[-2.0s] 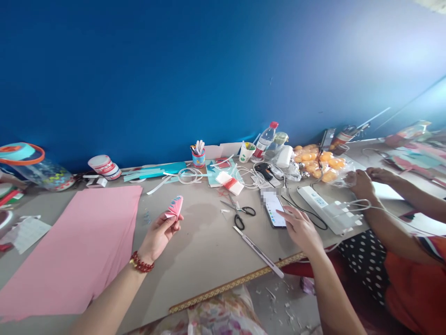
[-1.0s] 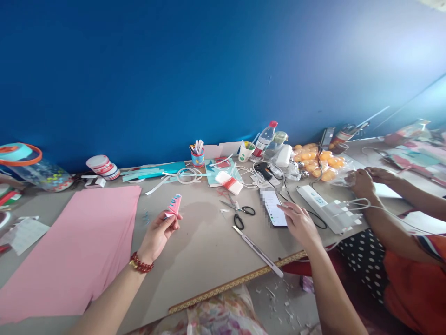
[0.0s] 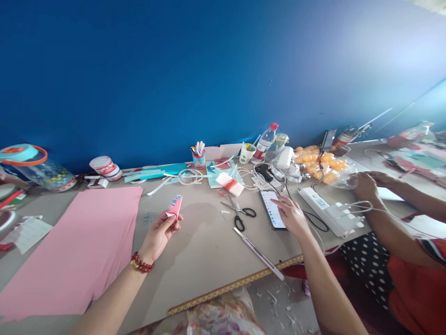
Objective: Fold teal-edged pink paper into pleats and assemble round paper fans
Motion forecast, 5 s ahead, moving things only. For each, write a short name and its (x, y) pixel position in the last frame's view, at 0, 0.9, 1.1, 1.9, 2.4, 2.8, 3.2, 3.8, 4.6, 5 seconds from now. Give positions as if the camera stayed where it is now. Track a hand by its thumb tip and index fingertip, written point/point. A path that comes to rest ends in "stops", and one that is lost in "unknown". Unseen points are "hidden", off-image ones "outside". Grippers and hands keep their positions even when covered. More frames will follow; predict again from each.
teal-edged pink pleated paper without handles: (176, 207) (177, 215) (182, 217) (181, 216) (182, 215) (182, 215) (180, 215) (181, 214) (174, 210) (177, 211)
left hand: (175, 216)/(177, 218) (179, 223)/(179, 218) (183, 227)/(183, 223) (181, 222)/(182, 221) (179, 221)/(182, 222) (179, 222)/(181, 222) (179, 221)/(181, 222) (179, 221)/(181, 222) (167, 218)/(169, 221) (171, 220)/(173, 223)
right hand: (280, 206)/(271, 199) (181, 225)/(181, 215) (184, 225)/(182, 218) (205, 233)/(200, 223) (285, 238)/(281, 227) (288, 237)/(284, 226) (291, 230)/(288, 221) (291, 238)/(282, 227) (287, 227)/(282, 219) (287, 226)/(281, 217)

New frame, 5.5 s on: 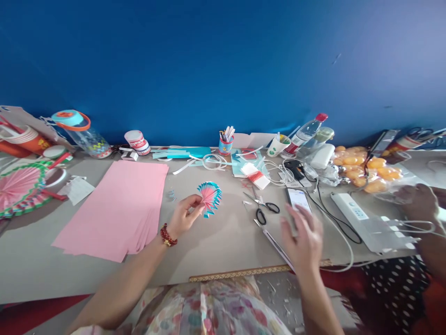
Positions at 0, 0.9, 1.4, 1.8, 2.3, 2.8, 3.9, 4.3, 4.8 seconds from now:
teal-edged pink pleated paper without handles: (209, 197) (206, 193) (202, 192) (200, 190) (199, 190) (198, 186) (206, 181) (206, 180) (200, 184)
left hand: (205, 204)/(205, 207) (204, 203)/(203, 203) (198, 198)/(198, 200) (198, 198)/(198, 199) (196, 195)/(196, 196) (196, 196)/(196, 195) (189, 191)/(187, 185) (189, 192)/(187, 187) (191, 192)/(192, 190)
right hand: (282, 220)/(282, 208) (204, 200)/(202, 208) (202, 203)/(201, 207) (203, 203)/(205, 199) (213, 193)/(211, 189) (211, 194)/(209, 191) (220, 187)/(218, 185) (221, 187)/(219, 186) (214, 192)/(213, 190)

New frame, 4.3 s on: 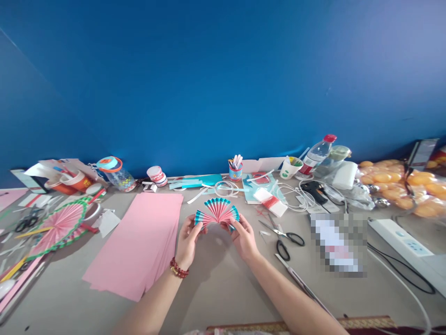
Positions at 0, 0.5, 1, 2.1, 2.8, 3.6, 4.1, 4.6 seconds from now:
teal-edged pink pleated paper without handles: (217, 211) (211, 215) (201, 217) (200, 217) (199, 226) (198, 227) (213, 223) (212, 222)
left hand: (201, 224)/(199, 218) (204, 225)/(205, 222) (202, 222)/(205, 223) (202, 222)/(205, 222) (210, 228)/(215, 228) (210, 228)/(214, 230) (219, 235)/(222, 235) (226, 255)/(226, 251)
right hand: (232, 219)/(230, 217) (226, 224)/(225, 221) (220, 229)/(219, 226) (220, 228)/(217, 227) (221, 228)/(220, 224) (222, 227)/(222, 224) (229, 217)/(231, 212) (225, 222)/(228, 210)

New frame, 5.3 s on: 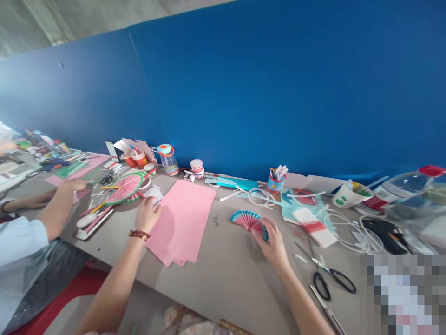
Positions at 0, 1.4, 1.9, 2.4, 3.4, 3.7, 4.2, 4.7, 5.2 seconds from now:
teal-edged pink pleated paper without handles: (249, 221) (264, 216) stops
round teal-edged pink fan with handles: hidden (175, 178) (259, 234) (249, 232) (251, 242) (248, 246) (249, 245) (256, 236) (261, 230)
left hand: (162, 203)/(160, 198) (144, 181)/(154, 175) (248, 231)/(251, 229) unknown
right hand: (255, 230)/(257, 221) (255, 230)/(257, 218) (261, 236)/(255, 218) (265, 229)/(268, 215) (268, 230)/(269, 225) (260, 232)/(261, 231) (263, 231)/(264, 233) (273, 225)/(273, 229) (281, 224)/(280, 227)

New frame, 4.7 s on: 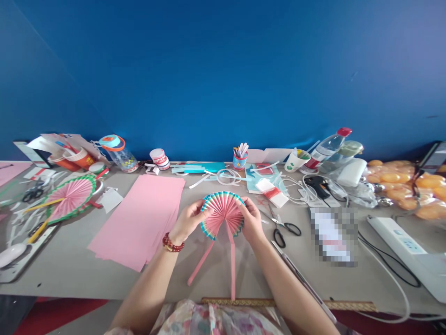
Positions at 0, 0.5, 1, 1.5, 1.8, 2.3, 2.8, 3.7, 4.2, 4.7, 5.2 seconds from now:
teal-edged pink pleated paper without handles: (218, 202) (218, 202) (218, 202) (218, 202) (218, 202) (218, 202) (219, 203) (236, 194) (231, 194) (216, 209) (217, 204)
round teal-edged pink fan with handles: (224, 216) (228, 209) (227, 209) (227, 208) (226, 208) (198, 186) (191, 186) (196, 203) (200, 202) (199, 196) (199, 196)
left hand: (213, 209)/(215, 206) (215, 215)/(216, 206) (212, 209)/(213, 206) (212, 209)/(213, 208) (209, 206)/(211, 204) (183, 193)/(182, 192) (176, 191)/(174, 191) (182, 211)/(180, 208) (202, 213)/(201, 204) (214, 210)/(216, 209) (213, 209)/(214, 207)
right hand: (238, 202)/(239, 205) (245, 199)/(245, 202) (244, 199)/(244, 202) (245, 199)/(245, 202) (244, 199)/(244, 201) (243, 199)/(243, 197) (223, 216)/(218, 213) (241, 204)/(238, 206) (238, 208)/(232, 207) (235, 208)/(235, 199) (231, 206)/(231, 208)

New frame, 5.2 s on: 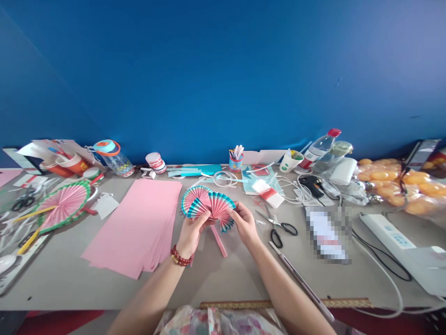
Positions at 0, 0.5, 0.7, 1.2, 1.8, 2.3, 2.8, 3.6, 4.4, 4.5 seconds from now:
teal-edged pink pleated paper without handles: (213, 207) (210, 205) (209, 207) (211, 209) (225, 204) (225, 203) (229, 197) (224, 200) (211, 216) (213, 219)
round teal-edged pink fan with handles: (197, 199) (197, 199) (197, 199) (197, 199) (197, 199) (197, 202) (196, 192) (94, 203) stops
left hand: (210, 212)/(211, 210) (204, 209)/(208, 210) (213, 216)/(215, 209) (219, 218)/(223, 213) (203, 218)/(194, 216) (200, 217)/(200, 209) (188, 206)/(190, 202) (98, 213)/(93, 209) (200, 216)/(199, 213) (199, 217)/(199, 211)
right hand: (228, 208)/(228, 210) (225, 212)/(224, 204) (223, 214)/(223, 208) (227, 210)/(226, 209) (234, 203)/(236, 202) (235, 202)/(235, 201) (240, 200)/(241, 199) (235, 203)/(236, 201) (227, 217)/(225, 212) (227, 218)/(225, 213)

